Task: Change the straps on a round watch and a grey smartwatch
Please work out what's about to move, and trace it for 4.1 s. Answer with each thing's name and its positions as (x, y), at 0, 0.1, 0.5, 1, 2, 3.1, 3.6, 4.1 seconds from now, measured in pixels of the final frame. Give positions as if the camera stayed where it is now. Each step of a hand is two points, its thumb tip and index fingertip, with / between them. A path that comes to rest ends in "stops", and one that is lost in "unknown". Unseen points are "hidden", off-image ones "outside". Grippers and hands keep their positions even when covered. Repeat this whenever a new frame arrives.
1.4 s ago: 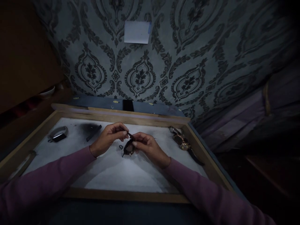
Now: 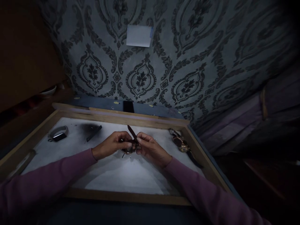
left hand: (134, 144)/(132, 144) (134, 145)/(133, 144) (135, 147)/(133, 144) (133, 147)/(133, 144) (135, 148)/(137, 148) (134, 149)/(136, 149) (133, 147)/(135, 149) (133, 150)/(132, 149)
right hand: (137, 138)/(137, 140) (137, 138)/(137, 141) (137, 138)/(137, 139) (139, 141)/(137, 141) (142, 145)/(140, 142) (140, 148)/(137, 145) (136, 147)/(136, 143) (134, 147)/(133, 143)

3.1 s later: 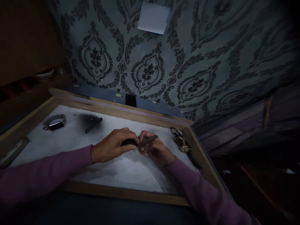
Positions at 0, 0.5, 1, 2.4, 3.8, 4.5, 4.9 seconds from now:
round watch with brown leather strap: (137, 143) (136, 142) (133, 142) (130, 142) (137, 134) (136, 139) (138, 147)
left hand: (138, 146)/(140, 147) (137, 144)/(139, 146) (136, 147)/(135, 146) (134, 142)/(131, 141) (138, 135)/(136, 134) (138, 137)/(136, 137) (139, 141)/(137, 139)
right hand: (144, 146)/(141, 142) (140, 144)/(139, 140) (138, 144)/(136, 139) (135, 144)/(135, 144) (141, 134)/(140, 135) (139, 135)/(136, 132) (139, 140)/(136, 142)

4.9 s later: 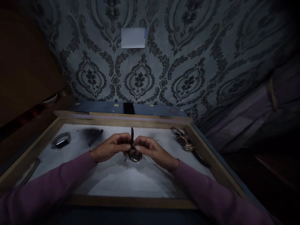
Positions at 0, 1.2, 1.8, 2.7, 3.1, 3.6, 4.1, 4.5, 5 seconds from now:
round watch with brown leather strap: (134, 153) (138, 151) (138, 151) (139, 156) (141, 155) (139, 153) (136, 158) (132, 148) (130, 146)
left hand: (134, 147)/(133, 146) (135, 149)/(134, 144) (136, 151)/(137, 148) (135, 151)/(132, 149) (137, 152)/(132, 149) (135, 153)/(135, 150) (133, 155)/(130, 153) (130, 145)/(128, 145) (128, 140)/(131, 141)
right hand: (134, 146)/(134, 148) (135, 145)/(137, 149) (135, 147)/(140, 150) (133, 152)/(134, 154) (132, 147)/(140, 155) (135, 147)/(136, 149) (133, 153)/(134, 155) (133, 155)/(131, 145) (135, 148)/(135, 145)

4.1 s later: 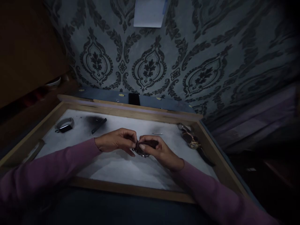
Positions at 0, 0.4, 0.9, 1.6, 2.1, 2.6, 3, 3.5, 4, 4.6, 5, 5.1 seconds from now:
round watch with brown leather strap: (141, 150) (138, 140) (136, 137) (138, 137) (137, 140) (139, 137) (139, 139) (138, 138) (138, 139) (134, 143) stops
left hand: (138, 146)/(135, 144) (136, 137)/(133, 136) (136, 131)/(137, 132) (137, 131)/(134, 131) (139, 137)/(133, 136) (138, 134)/(132, 132) (139, 136)/(133, 134) (139, 133)/(133, 133) (138, 135)/(133, 135) (136, 140)/(132, 139) (136, 143)/(130, 140) (137, 144)/(130, 140)
right hand: (138, 145)/(138, 146) (139, 146)/(137, 136) (141, 140)/(141, 137) (141, 142)/(141, 135) (137, 142)/(138, 138) (138, 144)/(140, 132) (140, 141)/(140, 136) (138, 141)/(139, 137) (137, 141)/(137, 138) (138, 143)/(136, 139) (137, 146)/(135, 142) (137, 146)/(134, 142)

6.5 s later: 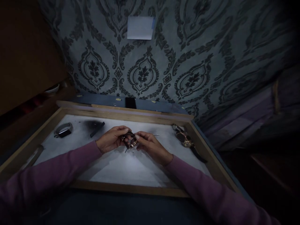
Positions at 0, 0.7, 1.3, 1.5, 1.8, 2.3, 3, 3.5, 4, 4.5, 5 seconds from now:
round watch with brown leather strap: (130, 141) (129, 141) (140, 145) (149, 146) (170, 135) (169, 130) stops
grey smartwatch: (63, 131) (63, 131) (63, 131) (63, 131) (63, 131) (63, 131) (64, 131) (64, 131) (65, 130) (66, 129) (73, 123)
left hand: (131, 130)/(131, 131) (128, 132)/(129, 134) (138, 138)/(138, 141) (147, 142)/(146, 142) (165, 139)/(162, 135) (130, 129)/(130, 128) (77, 112)/(78, 112) (72, 122)/(67, 123) (74, 130)/(67, 124) (72, 129)/(68, 124) (81, 119)/(78, 114)
right hand: (134, 136)/(132, 138) (135, 141)/(131, 135) (138, 152)/(143, 140) (150, 150)/(153, 142) (170, 136)/(169, 130) (169, 126)/(169, 124) (154, 137)/(150, 134) (155, 138)/(154, 140) (157, 139)/(156, 141) (158, 140)/(153, 136) (158, 138)/(154, 134)

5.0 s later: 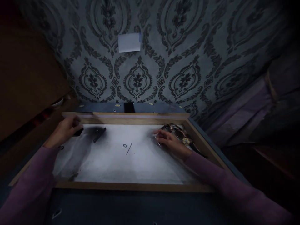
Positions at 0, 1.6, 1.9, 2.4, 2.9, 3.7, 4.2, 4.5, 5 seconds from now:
grey smartwatch: (77, 131) (108, 142) (108, 142) (110, 142) (123, 140) (134, 143) (134, 151) (133, 149) (131, 143)
black watch strap: (99, 135) (97, 133) (87, 138) stops
thin silver pin tool: (157, 139) (154, 142) (154, 142) (146, 136) (145, 138) (146, 138) (147, 137) hidden hidden
left hand: (84, 127)/(82, 122) (93, 140)/(96, 136) (78, 145)/(81, 143) (104, 151)/(107, 145) (116, 140)/(116, 145) (136, 142)/(135, 141) (136, 146)/(136, 147) (135, 146)/(135, 145) (131, 139)/(130, 137)
right hand: (156, 138)/(153, 135) (149, 142)/(153, 140) (151, 142)/(152, 140) (145, 140)/(144, 136) (143, 139)/(141, 138) (138, 139)/(135, 138) (141, 146)/(134, 141) (142, 145)/(138, 145) (138, 143)/(135, 139)

